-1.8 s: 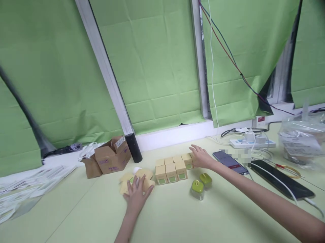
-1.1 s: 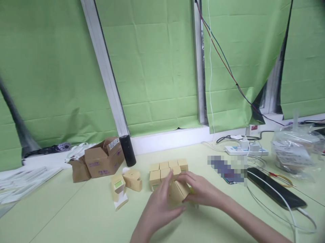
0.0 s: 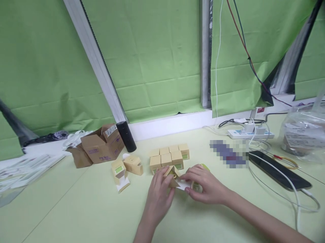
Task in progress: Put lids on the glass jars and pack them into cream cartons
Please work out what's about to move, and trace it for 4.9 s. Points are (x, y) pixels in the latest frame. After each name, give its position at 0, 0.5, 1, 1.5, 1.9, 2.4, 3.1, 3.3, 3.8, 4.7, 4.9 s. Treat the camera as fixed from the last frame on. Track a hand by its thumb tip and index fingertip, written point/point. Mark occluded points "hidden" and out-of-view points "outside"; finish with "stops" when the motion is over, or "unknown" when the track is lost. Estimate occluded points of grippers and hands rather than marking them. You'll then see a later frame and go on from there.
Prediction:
cream carton: (173, 177) (177, 177) (181, 182) (163, 173) (168, 175) (165, 173) (178, 164) (174, 158) (102, 188) (104, 190) (104, 190)
cream carton: (184, 151) (184, 151) (184, 151) (184, 151) (184, 151) (184, 151) (184, 151) (184, 151) (184, 151) (183, 157) (182, 176)
glass jar with green lid: hidden hidden hidden hidden hidden hidden hidden (185, 180) (202, 153) (205, 155) (205, 156)
left hand: (169, 186)/(175, 176) (176, 190)/(184, 186) (183, 195)/(189, 191) (160, 170)/(163, 170) (165, 173)/(169, 171) (161, 170)/(166, 169) (185, 173)/(166, 154) (180, 163)/(165, 155) (107, 173)/(94, 177) (184, 179)/(174, 157) (188, 186)/(179, 163)
right hand: (188, 189)/(180, 183) (185, 181)/(181, 181) (185, 184)/(185, 188) (184, 188)/(173, 183) (186, 184)/(176, 184) (182, 199)/(181, 197) (188, 169)/(178, 169) (188, 170)/(178, 170) (200, 154)/(201, 154) (191, 163)/(185, 148) (190, 182)/(179, 169)

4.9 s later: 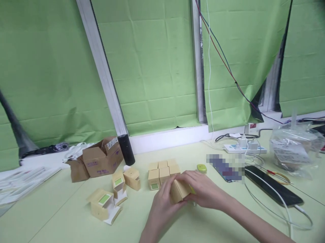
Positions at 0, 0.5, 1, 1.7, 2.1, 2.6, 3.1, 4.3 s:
cream carton: (180, 190) (176, 194) (177, 191) (166, 189) (172, 190) (164, 195) (97, 212) (91, 219)
cream carton: (175, 170) (175, 170) (175, 170) (175, 170) (175, 170) (175, 170) (176, 176) (171, 188)
left hand: (185, 200)/(178, 177) (176, 203)/(174, 183) (170, 202)/(178, 199) (161, 181)/(165, 180) (171, 188)/(174, 186) (163, 182)/(155, 182) (97, 195)/(66, 208) (165, 201)/(179, 199)
right hand: (188, 197)/(177, 182) (188, 209)/(190, 208) (186, 197)/(180, 192) (212, 175)/(209, 171) (186, 201)/(177, 197) (185, 204)/(179, 200) (180, 179)/(177, 169) (181, 197)/(177, 190)

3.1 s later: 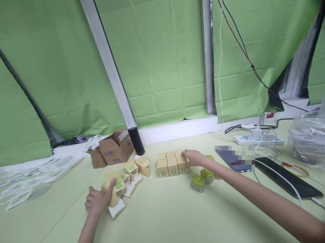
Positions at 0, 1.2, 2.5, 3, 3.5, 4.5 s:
cream carton: (182, 165) (177, 175) (170, 179) (171, 177) (128, 164) (134, 184)
cream carton: (173, 167) (173, 167) (173, 167) (173, 167) (171, 168) (179, 185)
left hand: (113, 178)/(89, 188) (172, 186)/(185, 185) (166, 175)/(170, 175) (168, 175)/(172, 174) (130, 158)/(130, 160) unknown
right hand: (186, 167)/(183, 158) (187, 183)/(183, 177) (186, 187)/(174, 178) (185, 188)/(177, 187) (168, 167)/(162, 163) (189, 193)/(184, 187)

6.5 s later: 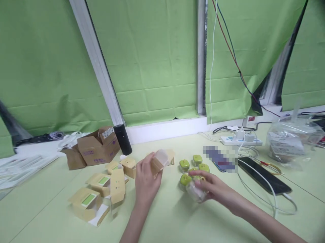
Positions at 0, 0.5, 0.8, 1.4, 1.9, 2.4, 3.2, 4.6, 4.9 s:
cream carton: (159, 162) (163, 180) (158, 177) (149, 180) (116, 175) (87, 188) stops
cream carton: (170, 157) (170, 157) (170, 157) (170, 157) (170, 157) (172, 158) (167, 186) (156, 178) (138, 171)
glass jar with green lid: (198, 190) (205, 188) (210, 186) stops
left hand: (159, 168)/(155, 155) (164, 173)/(168, 172) (162, 177)/(165, 175) (156, 179)/(157, 177) (124, 169)/(121, 168) unknown
right hand: (195, 181)/(190, 175) (194, 189)/(184, 175) (176, 188)/(162, 182) (173, 188)/(160, 184) (171, 170)/(164, 162) (174, 161)/(170, 153) (177, 188)/(174, 190) (172, 181)/(161, 182) (160, 181)/(149, 174)

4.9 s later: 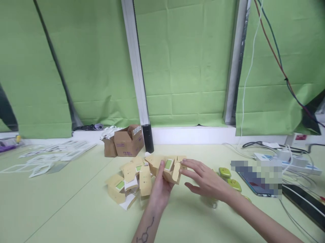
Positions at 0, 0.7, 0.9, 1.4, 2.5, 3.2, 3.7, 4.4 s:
cream carton: (167, 168) (137, 161) (139, 160) (147, 158) stops
cream carton: (181, 159) (184, 164) (190, 164) (189, 186) (159, 170) (173, 174) (176, 170) hidden
glass jar with green lid: hidden hidden hidden (192, 183) (196, 162) (201, 162) stops
left hand: (167, 163)/(171, 161) (135, 150)/(123, 154) (155, 158)/(146, 147) (191, 193)/(189, 181) (158, 169)/(153, 167) (171, 171)/(169, 166) (176, 168)/(178, 166) unknown
right hand: (188, 182)/(179, 173) (185, 166)/(183, 158) (193, 169)/(189, 159) (204, 190)/(197, 191) (196, 160)/(196, 156) (200, 159)/(198, 154) (191, 184)/(181, 176) (173, 173)/(174, 164)

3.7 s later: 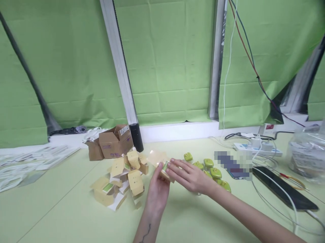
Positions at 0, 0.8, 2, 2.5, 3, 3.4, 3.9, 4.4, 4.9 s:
cream carton: (162, 166) hidden (115, 161) stops
cream carton: hidden (162, 166) (175, 179) (154, 171) (154, 161) (153, 169) (139, 157) (141, 156) (139, 158)
right hand: (176, 177)/(166, 172) (161, 170)/(163, 161) (177, 176)/(178, 177) (185, 169)/(183, 169) (167, 175)/(162, 174) (164, 172)/(158, 168) (159, 173)/(153, 169) (157, 161)/(155, 163) (159, 157)/(159, 152)

